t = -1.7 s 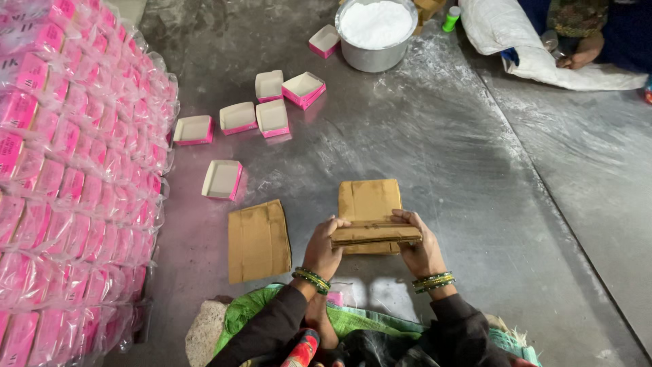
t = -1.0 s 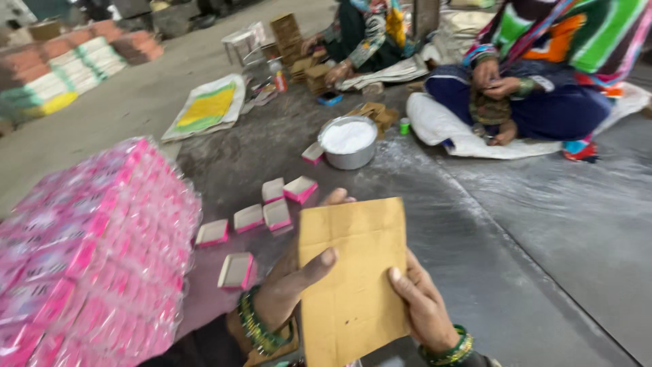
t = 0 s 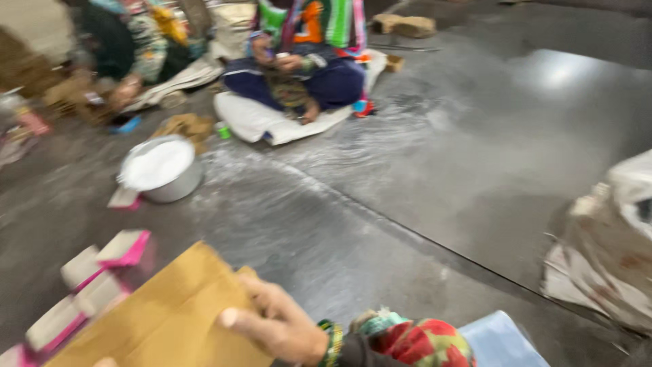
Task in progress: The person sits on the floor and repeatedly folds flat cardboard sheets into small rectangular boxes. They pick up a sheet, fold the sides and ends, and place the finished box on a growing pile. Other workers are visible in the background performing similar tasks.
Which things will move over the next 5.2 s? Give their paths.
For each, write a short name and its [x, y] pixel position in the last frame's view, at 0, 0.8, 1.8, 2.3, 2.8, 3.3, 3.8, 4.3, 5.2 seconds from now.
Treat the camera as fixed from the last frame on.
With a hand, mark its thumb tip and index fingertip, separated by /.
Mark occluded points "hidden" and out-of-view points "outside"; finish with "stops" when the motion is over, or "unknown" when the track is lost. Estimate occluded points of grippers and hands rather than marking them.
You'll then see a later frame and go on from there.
bundle of flat brown cardboard sheets: [168, 326] outside [236, 323] [239, 315] [239, 311] [231, 305] [251, 287] [224, 313] outside
right hand: [225, 315]/[205, 288] [255, 295]/[238, 287] [272, 277]/[255, 260] [261, 318]/[248, 309] [256, 337]/[243, 322] [262, 295]/[251, 283] [261, 300]/[263, 285] [255, 301]/[245, 287] [270, 296]/[259, 287]

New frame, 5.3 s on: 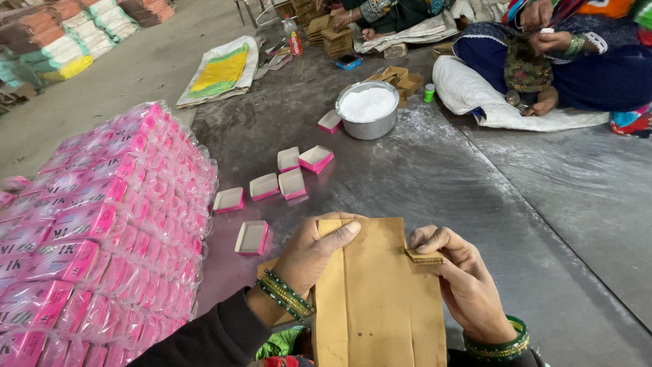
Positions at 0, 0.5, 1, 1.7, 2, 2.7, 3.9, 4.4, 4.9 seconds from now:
bundle of flat brown cardboard sheets: [378, 296] [373, 297] [382, 300] [406, 301] [391, 288] [357, 290] [373, 241] [373, 257] [373, 274]
left hand: [358, 226]/[370, 228] [357, 232]/[363, 231] [371, 241]/[377, 236] [372, 283]/[383, 272] [369, 239]/[378, 230] [365, 237]/[354, 252] [348, 234]/[351, 228] [358, 241]/[360, 234] [359, 235]/[367, 236]
right hand: [425, 258]/[421, 251] [416, 264]/[416, 254] [412, 261]/[404, 244] [427, 242]/[417, 243] [421, 243]/[420, 224] [391, 268]/[401, 264] [456, 226]/[447, 197] [418, 247]/[410, 225] [427, 244]/[422, 235]

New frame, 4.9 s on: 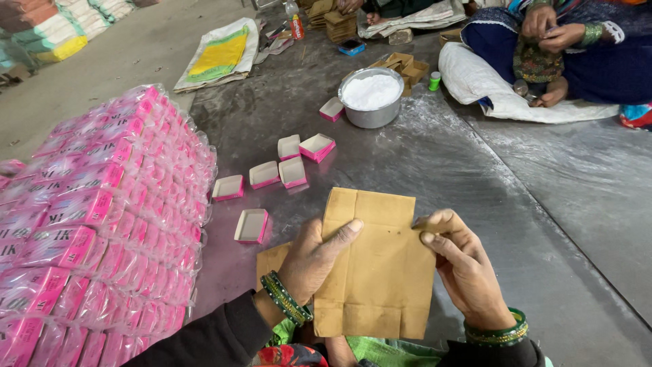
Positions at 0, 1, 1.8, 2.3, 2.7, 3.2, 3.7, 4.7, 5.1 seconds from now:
bundle of flat brown cardboard sheets: [375, 265] [404, 297] [377, 289] [370, 292] [358, 294] [350, 295] [371, 285] [391, 285] [377, 282]
left hand: [362, 226]/[370, 227] [367, 278]/[375, 278] [361, 230]/[361, 242] [368, 236]/[359, 246] [355, 226]/[343, 244] [358, 225]/[346, 239] [353, 215]/[343, 233] [373, 232]/[371, 227] [366, 224]/[372, 224]
right hand: [431, 236]/[426, 227] [427, 235]/[417, 235] [400, 256]/[408, 236] [394, 268]/[404, 247] [384, 267]/[382, 256] [379, 266]/[372, 239] [406, 246]/[398, 225] [420, 225]/[405, 231] [414, 226]/[397, 232]

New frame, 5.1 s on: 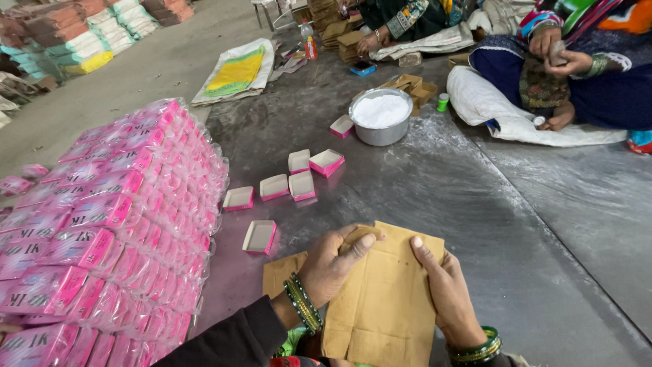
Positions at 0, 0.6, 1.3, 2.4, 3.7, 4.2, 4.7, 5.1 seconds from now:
bundle of flat brown cardboard sheets: [383, 296] [352, 276] [359, 265] [281, 285] [282, 278] [284, 275] stops
bundle of flat brown cardboard sheets: [393, 238] [393, 238] [393, 238] [393, 238] [393, 238] [393, 238] [393, 238] [369, 237]
left hand: [374, 237]/[380, 237] [332, 217]/[338, 231] [374, 272]/[370, 283] [292, 307]/[277, 305] [316, 249]/[316, 251] [316, 264]/[301, 246] [390, 293]/[370, 279] [389, 295]/[366, 282]
right hand: [421, 241]/[404, 247] [429, 252]/[398, 259] [452, 266]/[427, 256] [328, 322]/[340, 314] [314, 341]/[315, 334] [322, 338]/[315, 325] [434, 312]/[449, 289] [422, 307]/[433, 301]

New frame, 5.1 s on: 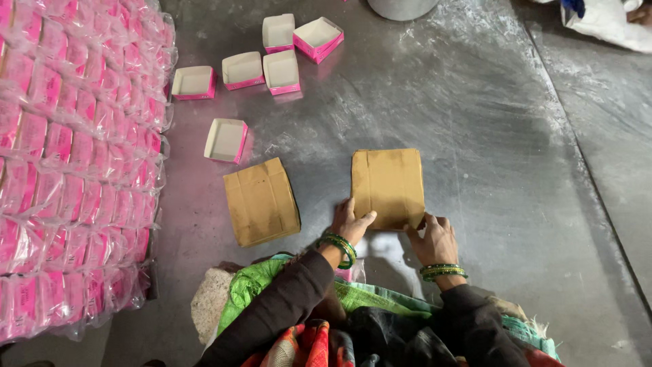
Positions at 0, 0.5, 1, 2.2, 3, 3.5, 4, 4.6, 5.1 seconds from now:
bundle of flat brown cardboard sheets: [387, 189] [392, 182] [389, 189] [394, 193] [410, 207] [437, 229] outside outside [503, 332]
left hand: [375, 212]/[350, 195] [365, 215]/[347, 204] [358, 213]/[342, 203] [364, 205]/[342, 180] [363, 209]/[361, 196] [349, 189]/[337, 177] [372, 218]/[385, 125] [359, 206]/[388, 170] [353, 180]/[373, 153]
right hand: [408, 227]/[420, 221] [405, 217]/[410, 217] [400, 222]/[412, 213] [405, 213]/[408, 200] [410, 208]/[416, 190] [409, 193]/[405, 169] [410, 209]/[391, 169] [390, 213]/[361, 190] [422, 193]/[407, 170]

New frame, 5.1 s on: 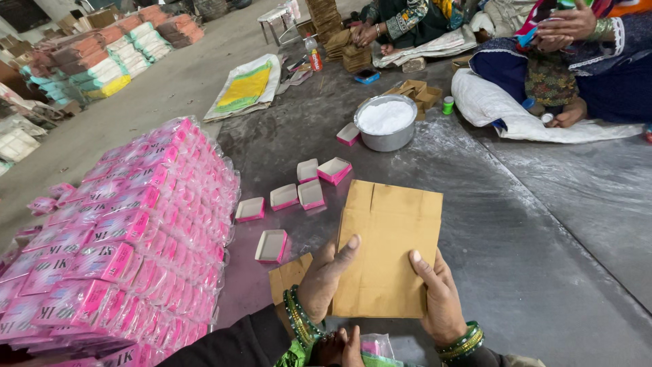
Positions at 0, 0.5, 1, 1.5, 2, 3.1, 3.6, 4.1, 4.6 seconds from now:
bundle of flat brown cardboard sheets: [387, 250] [387, 254] [380, 266] [387, 242] [385, 248] [381, 256] [381, 268] [377, 299] [373, 301]
left hand: [350, 235]/[367, 224] [356, 242]/[364, 242] [360, 247]/[362, 236] [357, 241]/[367, 227] [377, 262]/[380, 244] [367, 272]/[379, 246] [361, 246]/[363, 229] [376, 276]/[376, 258] [362, 248]/[371, 246]
right hand: [415, 255]/[403, 242] [414, 261]/[407, 247] [356, 324]/[377, 275] [417, 263]/[401, 252] [406, 268]/[425, 233] [408, 280]/[405, 268] [420, 254]/[416, 239] [422, 259]/[415, 235] [412, 265]/[403, 244]

